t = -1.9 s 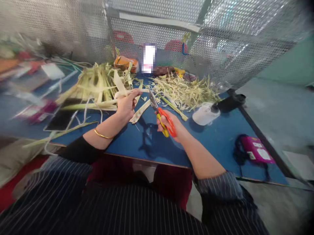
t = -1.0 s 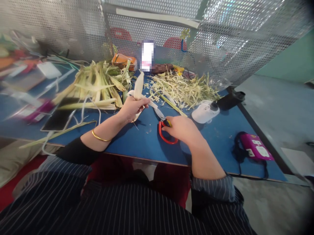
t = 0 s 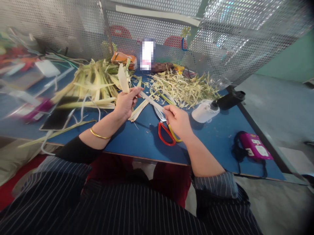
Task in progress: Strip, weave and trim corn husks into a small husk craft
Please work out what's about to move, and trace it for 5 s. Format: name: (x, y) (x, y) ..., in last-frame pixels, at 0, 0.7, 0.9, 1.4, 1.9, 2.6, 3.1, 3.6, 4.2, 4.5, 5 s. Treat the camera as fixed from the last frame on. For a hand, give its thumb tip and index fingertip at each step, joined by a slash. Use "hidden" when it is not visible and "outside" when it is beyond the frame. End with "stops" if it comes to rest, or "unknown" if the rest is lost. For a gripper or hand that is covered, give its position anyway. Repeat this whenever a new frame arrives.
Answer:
narrow pale husk strip: (152, 102) (148, 106) (148, 106) (151, 102) (159, 93) hidden hidden hidden hidden hidden hidden
broad trimmed husk piece: (123, 80) (123, 80) (124, 81) (141, 89) (140, 90) (148, 103) (145, 103) (145, 103) (159, 91) (149, 114) hidden
long tapered corn husk: (139, 110) (139, 110) (139, 110) (139, 110) (139, 110) (139, 110) (139, 110) (139, 110) (140, 89) (143, 84) (164, 106)
left hand: (141, 88)/(142, 90) (141, 87)/(133, 96) (140, 85)/(134, 95) (157, 104)/(153, 107) (153, 94)/(149, 102) (153, 95)/(163, 96) (147, 90)/(152, 92) (133, 77)/(144, 87) (139, 97)/(136, 97) (146, 94)/(140, 97) (161, 116)/(152, 116)
right hand: (164, 111)/(161, 112) (157, 116)/(159, 118) (158, 116)/(158, 119) (156, 114)/(156, 120) (168, 106)/(166, 109) (150, 115)/(149, 115) (153, 118)/(155, 118) (155, 119)/(158, 119) (164, 112)/(165, 104) (155, 121)/(153, 120) (167, 104)/(170, 107)

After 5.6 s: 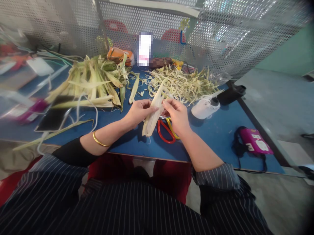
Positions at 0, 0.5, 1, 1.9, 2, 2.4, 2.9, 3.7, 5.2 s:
scissors with red and yellow handles: (165, 127) (165, 127) (165, 127) (165, 127) (165, 127) (165, 127) (165, 127) (165, 127) (169, 108)
long tapered corn husk: (154, 111) (154, 116) (144, 111) (131, 102) (126, 108) (124, 109) (124, 109) hidden hidden
slender torn husk strip: hidden hidden (157, 111) (195, 107) (184, 108) (170, 109) (166, 103) (164, 99) (137, 87)
left hand: (159, 108)/(157, 110) (162, 112)/(156, 114) (152, 99)/(151, 106) (138, 93)/(134, 98) (139, 99)/(133, 101) (164, 120)/(161, 123) (161, 114)/(160, 119) (157, 108)/(155, 112) (135, 86)/(136, 87)
right hand: (163, 102)/(163, 106) (163, 101)/(165, 104) (163, 108)/(160, 108) (219, 95)/(222, 98) (203, 95)/(206, 96) (175, 101)/(177, 100) (177, 98)/(173, 99) (185, 93)/(185, 97) (163, 111)/(165, 104)

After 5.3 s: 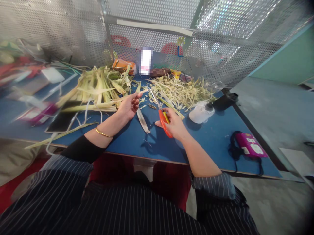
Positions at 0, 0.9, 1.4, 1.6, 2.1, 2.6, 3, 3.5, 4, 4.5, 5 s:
scissors with red and yellow handles: (167, 112) (165, 112) (165, 124) (168, 134) stops
long tapered corn husk: hidden hidden hidden hidden (124, 116) (140, 102) (155, 98) (160, 96) stops
slender torn husk strip: (139, 93) (141, 98) (140, 99) (144, 103) (151, 104) (149, 124) stops
left hand: (139, 93)/(139, 94) (145, 97)/(145, 98) (150, 103)/(148, 108) (153, 107)/(149, 112) (132, 111)/(128, 106) (144, 97)/(139, 100) (156, 122)/(155, 114) (153, 112)/(153, 112) (156, 111)/(153, 112) (156, 112)/(153, 113) (151, 107)/(149, 109)

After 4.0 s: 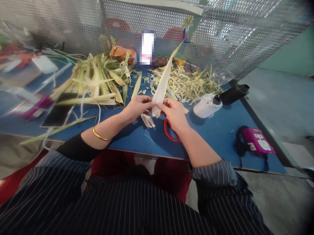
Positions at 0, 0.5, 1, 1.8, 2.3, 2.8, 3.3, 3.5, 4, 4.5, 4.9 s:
scissors with red and yellow handles: (169, 129) (169, 129) (169, 129) (169, 129) (169, 129) (169, 129) (169, 129) (169, 129) (169, 129) (169, 129) (175, 123)
long tapered corn husk: (163, 86) (162, 86) (165, 85) (218, 73) (160, 86) (154, 89) (150, 93) (146, 89) (150, 90) (157, 104) (153, 90)
left hand: (158, 104)/(155, 106) (159, 106)/(155, 107) (152, 100)/(150, 102) (149, 95)/(149, 94) (159, 106)/(158, 105) (156, 109)/(158, 108) (156, 98)/(154, 105) (152, 94)/(151, 100) (151, 91)/(151, 100) (157, 101)/(157, 100) (158, 90)/(154, 98)
right hand: (157, 103)/(158, 105) (156, 103)/(158, 106) (160, 100)/(158, 105) (198, 84)/(186, 92) (160, 99)/(162, 101) unknown

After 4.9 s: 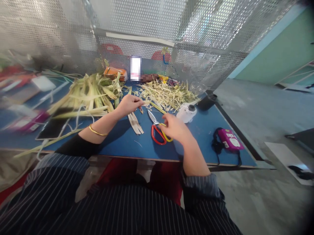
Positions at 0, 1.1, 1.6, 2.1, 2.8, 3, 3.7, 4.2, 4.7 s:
scissors with red and yellow handles: (158, 128) (159, 115) (161, 117) (153, 123) (156, 127) stops
broad trimmed husk piece: (133, 123) (133, 123) (133, 123) (133, 123) (133, 123) (133, 123) (133, 123) (134, 110) (130, 114)
long tapered corn husk: (140, 102) hidden (139, 97) (126, 97) (129, 106) (133, 110) (142, 92) (123, 98) (126, 98)
slender torn husk strip: (138, 124) (138, 124) (138, 124) (138, 124) (156, 104) hidden hidden hidden hidden
right hand: (158, 125)/(161, 119) (153, 118)/(156, 116) (159, 120)/(161, 115) (152, 121)/(155, 121) (163, 104)/(162, 104) (164, 102)/(166, 97) (145, 106)/(146, 111) (136, 125)/(137, 125) (139, 122)/(137, 121)

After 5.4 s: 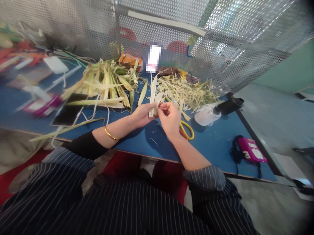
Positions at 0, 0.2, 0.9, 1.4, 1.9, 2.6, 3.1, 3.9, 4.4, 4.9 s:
broad trimmed husk piece: (158, 102) (156, 95) (167, 103) (158, 94) (160, 94) (163, 94) (171, 103) (150, 85) (152, 84) (153, 86)
long tapered corn husk: (153, 95) (150, 92) (170, 100) (167, 93) (165, 92) (162, 91) (167, 98) (146, 78) (150, 77) (151, 79)
long yellow-green husk: hidden hidden hidden hidden (122, 90) (168, 110) (166, 111) (153, 94) (153, 90) (152, 91)
left hand: (157, 104)/(162, 105) (156, 102)/(159, 103) (165, 107)/(161, 117) (160, 106)/(156, 113) unknown
right hand: (160, 109)/(162, 108) (158, 109)/(158, 108) (162, 105)/(162, 107) (194, 75)/(196, 75) (119, 82)/(120, 86) (181, 93)/(174, 95) (177, 96)/(171, 96) (155, 107)/(155, 111) (154, 113)/(155, 110) (156, 112)/(155, 113)

